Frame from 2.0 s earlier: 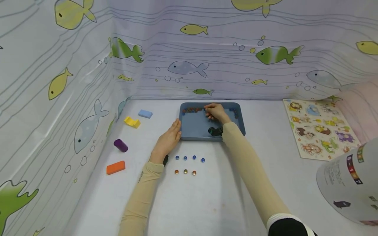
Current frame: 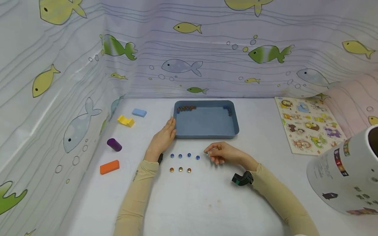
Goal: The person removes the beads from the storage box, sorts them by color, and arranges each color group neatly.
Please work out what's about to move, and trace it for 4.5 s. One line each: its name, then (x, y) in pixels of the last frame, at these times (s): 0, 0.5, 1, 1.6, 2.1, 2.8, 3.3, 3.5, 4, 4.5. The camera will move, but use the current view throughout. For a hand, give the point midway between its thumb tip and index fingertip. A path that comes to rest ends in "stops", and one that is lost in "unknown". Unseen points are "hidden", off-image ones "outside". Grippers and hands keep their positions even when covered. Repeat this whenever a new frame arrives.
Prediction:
right hand: (203, 154) (202, 159) (202, 154) (206, 131) (198, 118) (194, 106) (192, 104) (191, 106) (194, 112) (195, 111)

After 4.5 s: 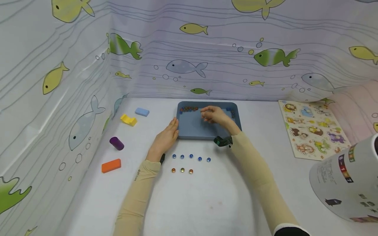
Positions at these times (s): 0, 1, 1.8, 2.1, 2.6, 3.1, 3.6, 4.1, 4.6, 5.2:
yellow glass bead: (201, 113) (201, 164) (201, 171) stops
right hand: (198, 112) (197, 165) (195, 174) (198, 164) (202, 127) (199, 104) (201, 105) (200, 108) (200, 111) (203, 111)

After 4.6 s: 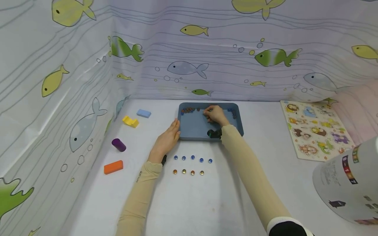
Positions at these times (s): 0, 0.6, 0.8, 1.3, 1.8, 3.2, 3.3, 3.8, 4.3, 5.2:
amber glass bead: (204, 111) (207, 112) (208, 117) (210, 146) (212, 172) stops
right hand: (201, 112) (204, 111) (206, 116) (208, 146) (209, 173) (205, 127) (202, 122) (192, 109) (186, 109) (188, 118)

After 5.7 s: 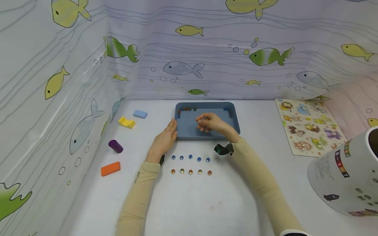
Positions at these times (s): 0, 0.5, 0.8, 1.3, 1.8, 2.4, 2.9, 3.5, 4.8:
blue glass bead: (198, 121) (214, 143) (217, 154) (216, 159) stops
blue glass bead: (179, 117) (179, 117) (179, 117) (179, 117) (179, 117) (179, 117) (179, 117) (179, 122) (190, 120)
right hand: (194, 121) (210, 143) (214, 157) (211, 161) (217, 139) (215, 110) (183, 127) (175, 128) (185, 120)

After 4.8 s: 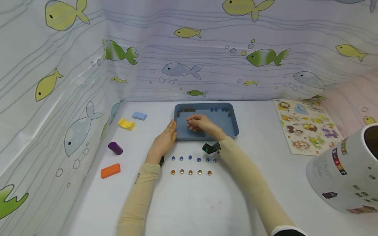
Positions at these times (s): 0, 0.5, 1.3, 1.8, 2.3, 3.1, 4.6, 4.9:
blue glass bead: (188, 121) (208, 129) (222, 159) stops
right hand: (184, 121) (205, 128) (218, 162) (217, 162) (218, 157) (217, 122) (214, 108) (212, 112)

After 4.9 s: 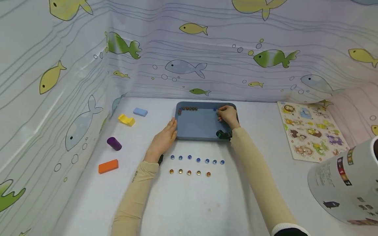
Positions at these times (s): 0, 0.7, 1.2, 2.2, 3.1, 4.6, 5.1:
blue glass bead: (217, 110) (217, 112) (217, 113) (221, 123) (231, 152) (232, 164) (232, 164)
right hand: (215, 111) (214, 112) (215, 112) (218, 123) (227, 153) (226, 132) (215, 113)

